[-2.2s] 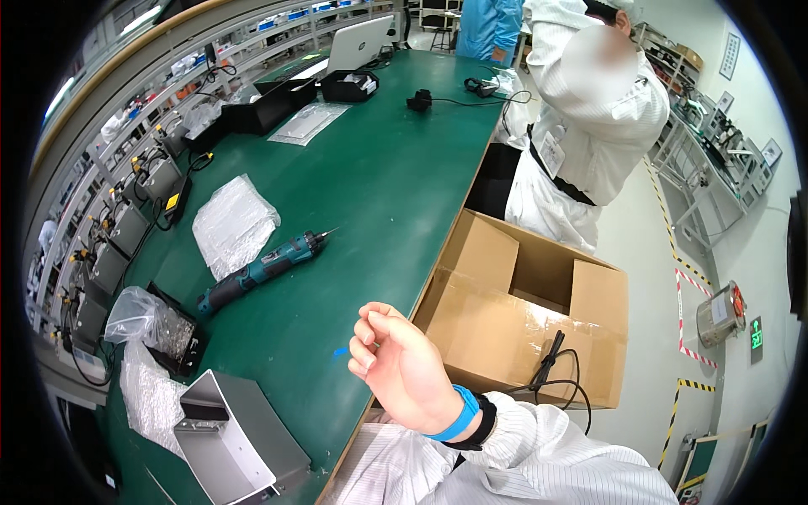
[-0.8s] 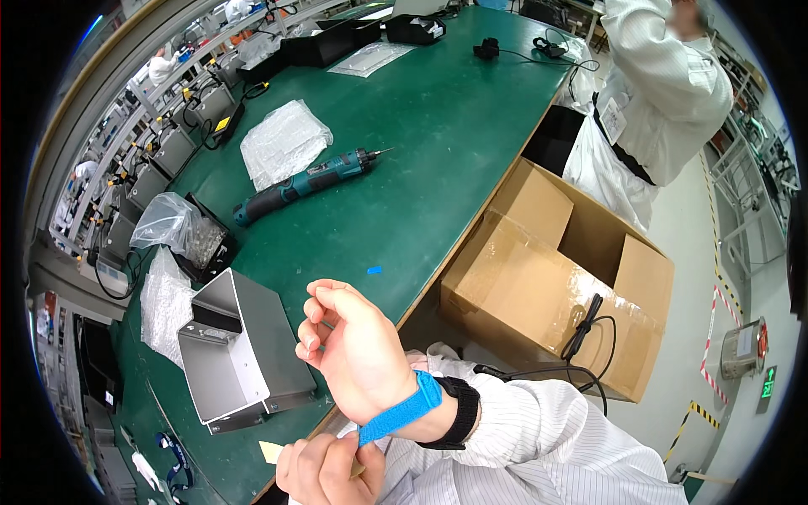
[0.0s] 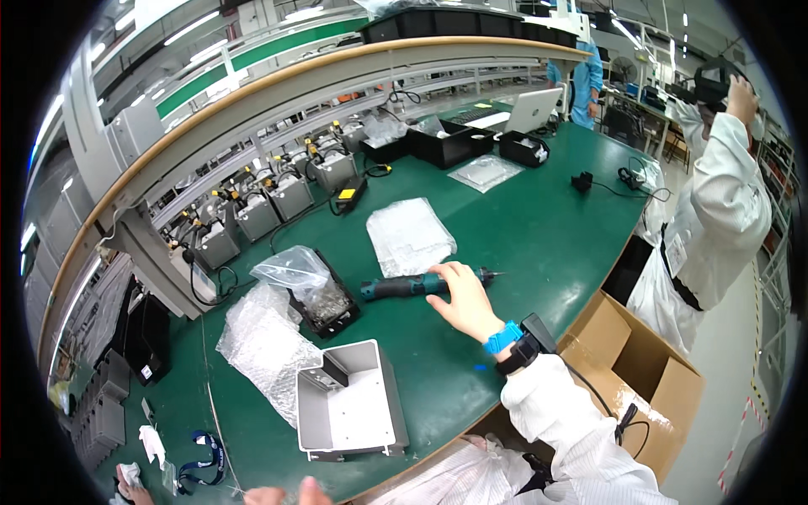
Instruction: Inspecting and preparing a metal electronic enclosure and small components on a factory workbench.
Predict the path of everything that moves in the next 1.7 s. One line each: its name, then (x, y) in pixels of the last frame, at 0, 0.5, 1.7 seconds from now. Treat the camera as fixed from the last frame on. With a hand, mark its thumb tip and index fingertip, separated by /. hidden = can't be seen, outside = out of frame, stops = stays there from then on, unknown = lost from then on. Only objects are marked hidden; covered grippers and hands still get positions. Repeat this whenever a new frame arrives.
small yellow pad: (288, 406) (258, 377) (288, 391)
left hand: (306, 493)/(310, 485) (272, 373)/(269, 352) (297, 387)/(286, 377)
right hand: (425, 299)/(427, 277) (392, 290)/(390, 278) (380, 345)/(374, 337)

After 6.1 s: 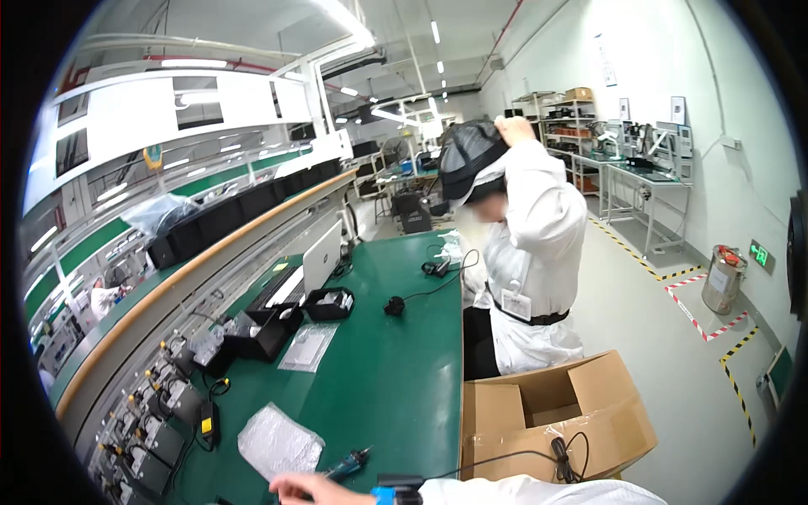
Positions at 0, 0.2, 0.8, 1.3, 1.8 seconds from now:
right hand: (284, 502)/(279, 494) (336, 395)/(336, 386) (394, 359)/(397, 361) (321, 482)/(323, 478) outside

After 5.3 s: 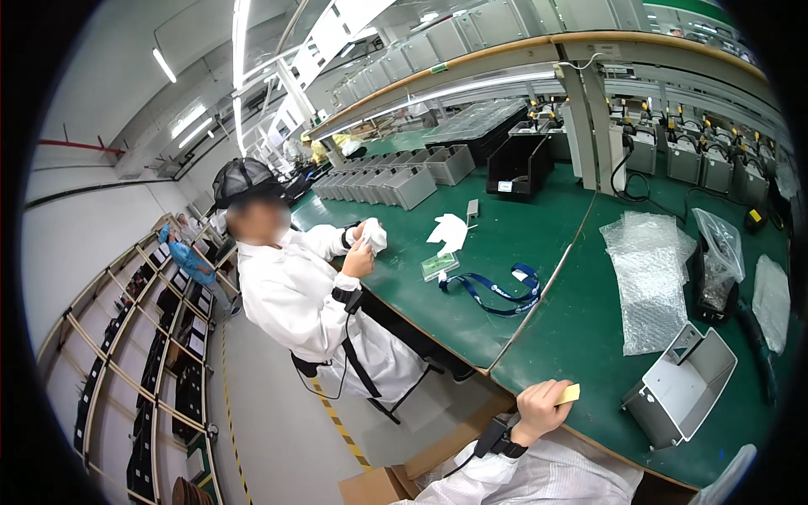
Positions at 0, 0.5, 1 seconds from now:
small yellow pad: (568, 394) (558, 399) (581, 338)
left hand: (568, 393)/(569, 385) (561, 395)/(562, 388) (584, 323)/(591, 315)

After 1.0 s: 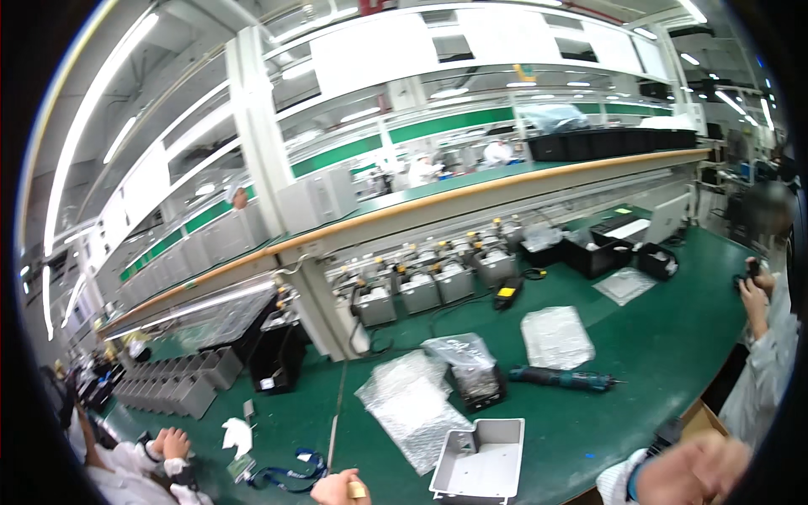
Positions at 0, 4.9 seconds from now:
left hand: (352, 478)/(354, 471) (405, 434)/(398, 439)

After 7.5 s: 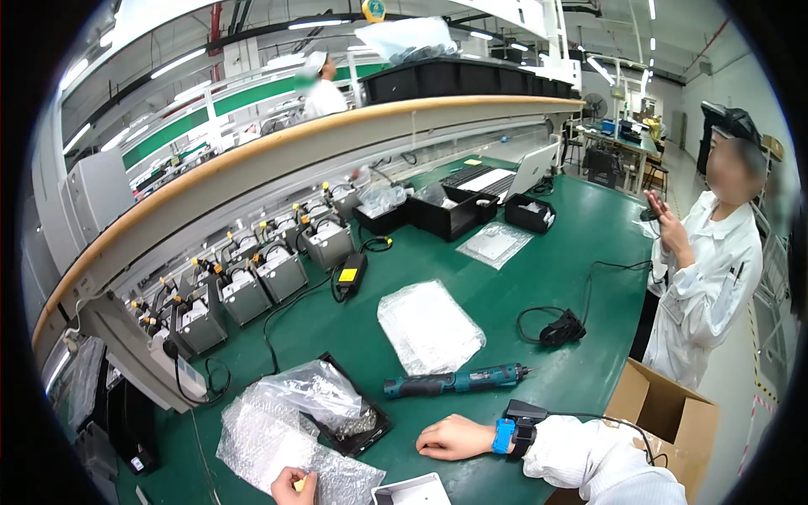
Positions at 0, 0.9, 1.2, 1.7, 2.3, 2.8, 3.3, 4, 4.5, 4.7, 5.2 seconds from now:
small yellow pad: (300, 484) (313, 475) (316, 475) (306, 477) (300, 475) (295, 474) (307, 467) (303, 462) (299, 459) (298, 458) (313, 455)
left hand: (313, 475)/(306, 478) (325, 467)/(316, 469) (323, 468)/(315, 466) (300, 468)/(304, 462) (301, 474)/(297, 466) (309, 471)/(291, 460) (301, 466)/(307, 459) (317, 463)/(317, 460) (306, 464)/(300, 448) (302, 458)/(286, 441) (310, 459)/(314, 453)
right hand: (427, 452)/(426, 448) (441, 439)/(440, 437) (443, 440)/(442, 437) (434, 447)/(431, 444) (420, 455)/(422, 451) (430, 450)/(425, 445) (441, 438)/(440, 434) (436, 437)/(432, 433) (446, 433)/(433, 430) (440, 436)/(431, 431) (437, 439)/(432, 435)

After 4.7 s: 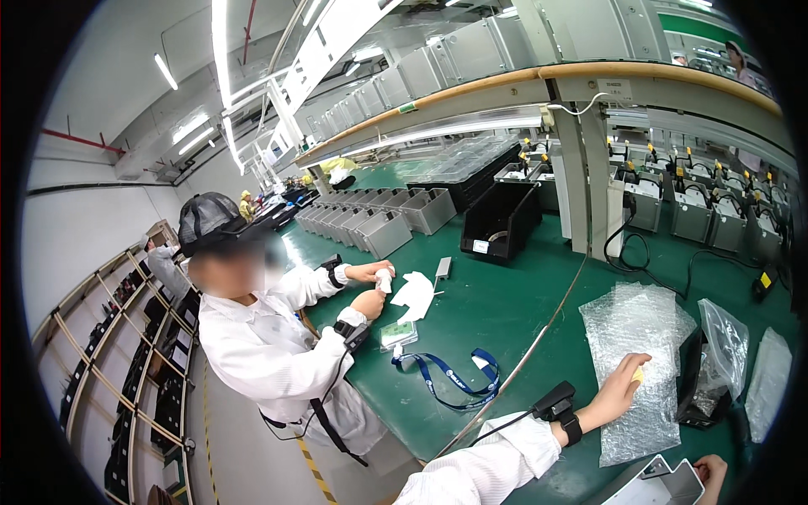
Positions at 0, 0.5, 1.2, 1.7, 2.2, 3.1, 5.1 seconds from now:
left hand: (638, 378)/(649, 356) (638, 385)/(645, 384) (645, 387)/(649, 379) (645, 384)/(643, 387) (650, 388)/(645, 385) stops

